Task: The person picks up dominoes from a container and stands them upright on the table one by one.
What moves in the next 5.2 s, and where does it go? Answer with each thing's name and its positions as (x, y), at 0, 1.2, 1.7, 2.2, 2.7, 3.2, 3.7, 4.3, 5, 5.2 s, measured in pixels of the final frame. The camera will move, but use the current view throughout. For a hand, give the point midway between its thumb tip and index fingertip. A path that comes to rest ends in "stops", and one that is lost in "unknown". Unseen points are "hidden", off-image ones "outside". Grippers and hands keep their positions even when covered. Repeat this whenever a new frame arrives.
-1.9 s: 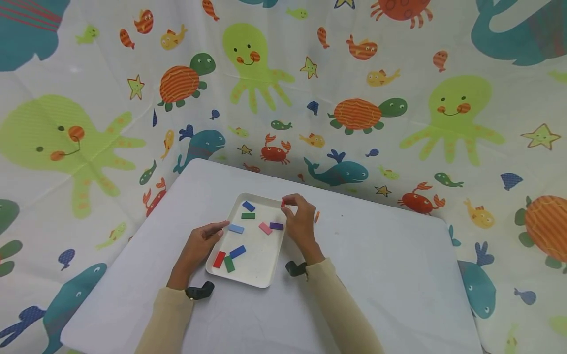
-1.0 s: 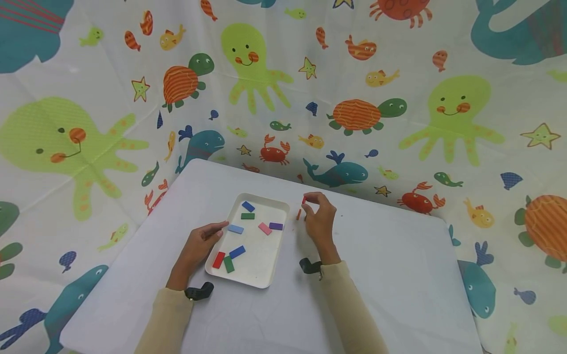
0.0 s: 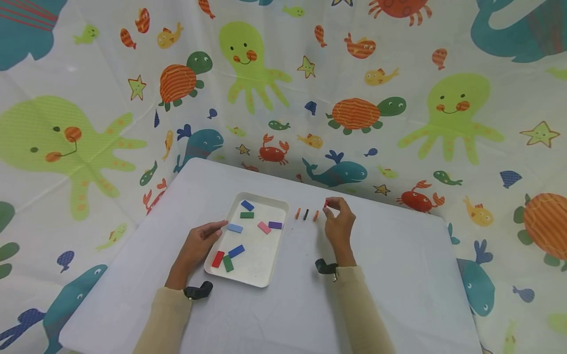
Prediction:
red domino: (325, 205) (326, 214) (327, 215) (321, 215) stops
right hand: (322, 202) (323, 215) (323, 214) (324, 209) (322, 204) (319, 202) (311, 199) (296, 197) (280, 199) (275, 202)

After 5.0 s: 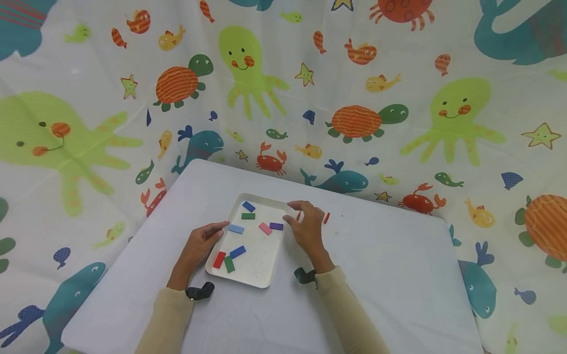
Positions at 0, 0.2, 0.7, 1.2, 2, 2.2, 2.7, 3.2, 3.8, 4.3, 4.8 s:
pink domino: (265, 228) (265, 228) (265, 228) (265, 228) (265, 228) (265, 228) (252, 237) (249, 240) (247, 235) (252, 233) (259, 230)
left hand: (219, 229) (218, 230) (213, 238) stops
right hand: (280, 209) (274, 212) (264, 223) (255, 228) (250, 232) (249, 233) (249, 235) (248, 238) (244, 233) (248, 230) (255, 227)

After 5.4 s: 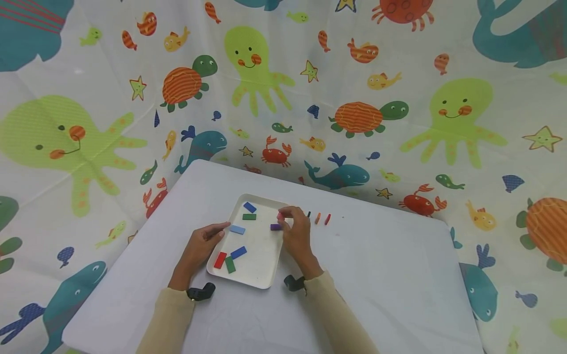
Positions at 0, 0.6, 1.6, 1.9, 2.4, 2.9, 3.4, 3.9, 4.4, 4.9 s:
pink domino: (281, 217) (292, 217) (296, 226) (294, 227) (295, 227) (295, 227) (295, 226) hidden hidden hidden
right hand: (273, 216) (285, 216) (290, 224) (291, 226) (290, 227) (290, 227) (288, 221) (276, 219) (268, 221) (265, 224)

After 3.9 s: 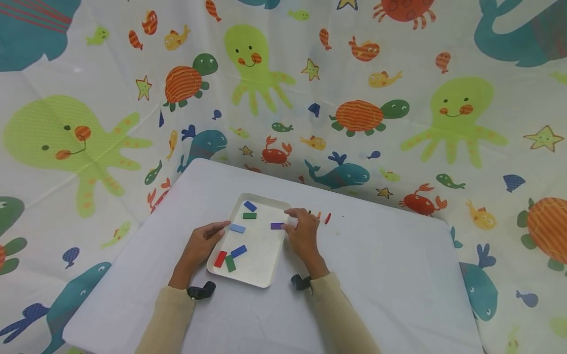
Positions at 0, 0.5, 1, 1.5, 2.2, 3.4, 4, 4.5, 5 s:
purple domino: (277, 226) (277, 226) (277, 226) (275, 226) (275, 226) (270, 223) (273, 219) (277, 217) (284, 215)
right hand: (279, 218) (271, 220) (267, 222) (267, 225) (268, 224) (262, 223) (264, 220) (268, 216) (274, 214)

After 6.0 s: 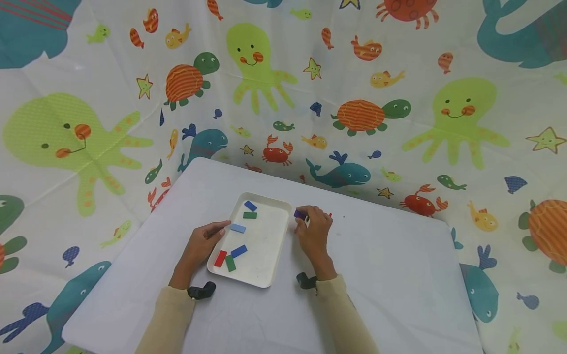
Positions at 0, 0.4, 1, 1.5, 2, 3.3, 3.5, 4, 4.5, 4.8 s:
purple domino: (299, 214) (304, 216) (308, 219) (308, 223) (306, 226) stops
right hand: (292, 212) (297, 215) (301, 218) (303, 222) (303, 226) (302, 227) (302, 226) (302, 223) (286, 222) (275, 225)

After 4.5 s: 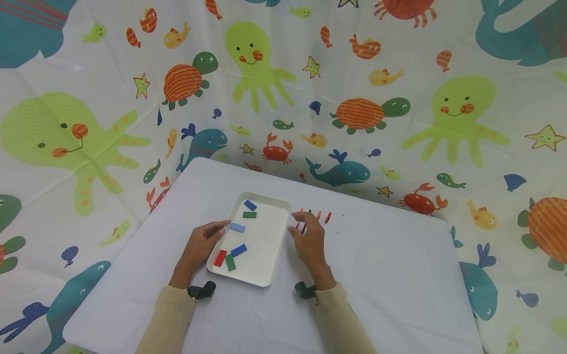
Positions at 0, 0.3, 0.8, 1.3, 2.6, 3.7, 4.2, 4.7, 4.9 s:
blue domino: (238, 250) (238, 250) (238, 250) (238, 250) (238, 250) (241, 247) (250, 237) (258, 233) (260, 230)
right hand: (285, 221) (274, 224) (259, 230) (246, 237) (229, 248) (233, 246) (241, 237) (249, 233) (252, 231)

